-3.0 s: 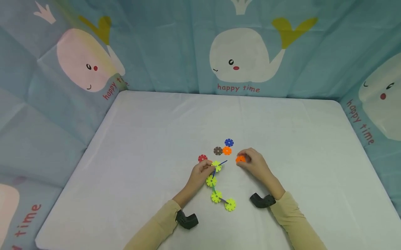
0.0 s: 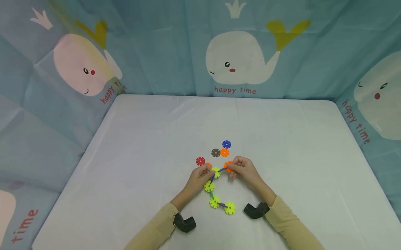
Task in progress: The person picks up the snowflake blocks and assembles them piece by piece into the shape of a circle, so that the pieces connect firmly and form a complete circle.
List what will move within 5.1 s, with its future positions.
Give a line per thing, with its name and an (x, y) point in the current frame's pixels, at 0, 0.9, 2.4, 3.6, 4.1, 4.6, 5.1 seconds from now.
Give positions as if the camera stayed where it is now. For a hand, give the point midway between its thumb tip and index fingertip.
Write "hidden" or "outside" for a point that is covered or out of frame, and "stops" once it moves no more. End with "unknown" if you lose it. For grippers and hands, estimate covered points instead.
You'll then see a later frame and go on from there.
chain of lime-green snowflake blocks: (209, 187) (209, 203) (209, 199) (212, 202) stops
orange snowflake block: (228, 167) (221, 174) (216, 169) stops
brown snowflake block: (216, 153) (216, 153) (223, 164) stops
blue snowflake block: (227, 144) (227, 144) (227, 144) (227, 144) (232, 149) stops
right hand: (225, 168) (217, 172) (220, 167) (217, 166) (229, 151) (231, 150) (222, 164)

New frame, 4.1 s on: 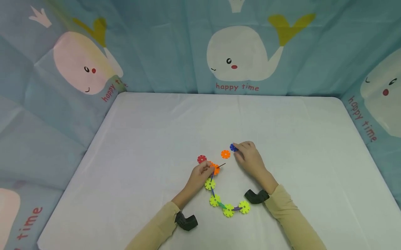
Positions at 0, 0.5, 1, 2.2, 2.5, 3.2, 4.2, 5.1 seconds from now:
chain of lime-green snowflake blocks: (215, 201) (214, 201) (215, 201) (215, 201) (216, 201) (216, 202) (217, 216) (220, 209)
orange snowflake block: (216, 169) (216, 170) (216, 169) (216, 169) (216, 169) (216, 170) (212, 184) (209, 180)
brown snowflake block: (222, 165) (222, 166) (223, 165) (222, 164) (222, 165) (223, 165) (216, 178) hidden
orange snowflake block: (226, 154) (226, 154) (228, 158) (229, 162) (229, 162) (229, 162) (220, 171) (215, 167)
right hand: (230, 149) (233, 149) (224, 163) (229, 161) (229, 161) (229, 161) (219, 171) (231, 157)

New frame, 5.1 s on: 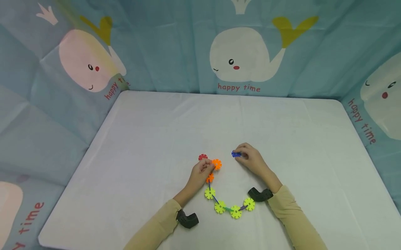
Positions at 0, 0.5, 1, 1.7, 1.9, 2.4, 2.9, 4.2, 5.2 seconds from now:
chain of lime-green snowflake blocks: (220, 207) (220, 207) (219, 210) (218, 210) (218, 210) (218, 211) (219, 214) (208, 212) (229, 201)
orange snowflake block: (210, 178) (210, 179) (210, 179) (210, 180) (210, 180) (210, 180) (210, 182) (198, 183) (205, 182)
orange snowflake block: (217, 165) (217, 165) (218, 166) (218, 167) (218, 167) (219, 167) (218, 169) (207, 169) (209, 167)
blue snowflake block: (236, 153) (236, 158) (227, 165) (228, 165) (228, 165) (228, 167) (226, 168) (213, 166) (215, 163)
orange snowflake block: (211, 163) (211, 163) (211, 163) (211, 163) (211, 163) (211, 163) (211, 163) (222, 171) (222, 160)
left hand: (210, 167) (211, 168) (211, 169) (212, 169) (212, 169) (212, 170) (213, 172) (202, 169) (204, 169)
right hand: (231, 156) (231, 162) (226, 168) (227, 168) (227, 168) (227, 169) (226, 170) (216, 173) (222, 160)

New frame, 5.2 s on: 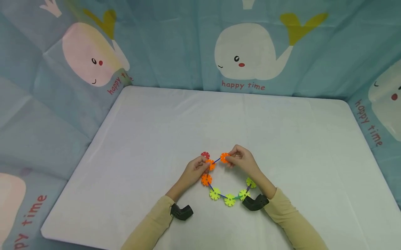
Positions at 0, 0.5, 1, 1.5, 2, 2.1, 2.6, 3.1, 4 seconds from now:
orange snowflake block: (207, 180) (206, 182) (206, 183) (203, 191) (201, 194) stops
brown snowflake block: (209, 172) (208, 175) (208, 176) (204, 183) (200, 186) stops
orange snowflake block: (211, 165) (211, 168) (211, 168) (204, 177) (200, 178) stops
blue snowflake block: (217, 161) (217, 164) (216, 165) (208, 169) (205, 171) stops
orange snowflake block: (225, 158) (223, 161) (223, 163) (213, 163) (208, 165) stops
red snowflake block: (206, 156) (206, 156) (206, 156) (206, 156) (206, 156) (204, 157) (211, 157) (218, 158) (217, 163)
right hand: (224, 158) (222, 161) (221, 162) (211, 161) (206, 160) (205, 161) (205, 162) (213, 159) (215, 167)

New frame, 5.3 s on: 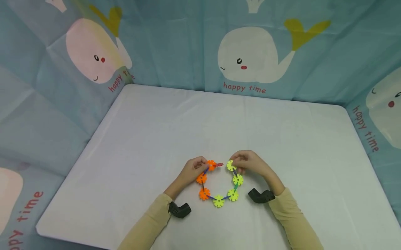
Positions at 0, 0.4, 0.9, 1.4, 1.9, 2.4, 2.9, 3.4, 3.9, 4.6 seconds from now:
chain of lime-green snowflake blocks: (233, 195) (233, 196) (234, 196) (232, 197) (232, 194) (235, 195) (234, 197) (231, 199) (230, 203) (227, 202)
orange snowflake block: (204, 194) (205, 195) (205, 196) (204, 197) (204, 192) (207, 199) (206, 196) (204, 192) (203, 190) (202, 186)
orange snowflake block: (202, 178) (202, 179) (202, 180) (201, 181) (202, 177) (200, 185) (204, 181) (205, 177) (206, 176) (207, 172)
blue snowflake block: (206, 171) (207, 172) (207, 173) (206, 173) (207, 170) (204, 176) (207, 173) (210, 170) (212, 170) (214, 167)
orange snowflake block: (211, 165) (212, 166) (212, 167) (212, 168) (213, 165) (214, 163) (213, 167) (217, 166) (219, 167) (221, 166)
red snowflake block: (219, 165) (220, 166) (219, 167) (219, 169) (220, 165) (221, 164) (220, 167) (223, 168) (225, 169) (228, 168)
left hand: (205, 168) (206, 169) (206, 170) (206, 170) (206, 166) (204, 170) (202, 179) (204, 174) (207, 174) (206, 169)
right hand: (229, 165) (225, 165) (223, 166) (221, 166) (223, 161) (225, 162) (219, 164) (219, 166) stops

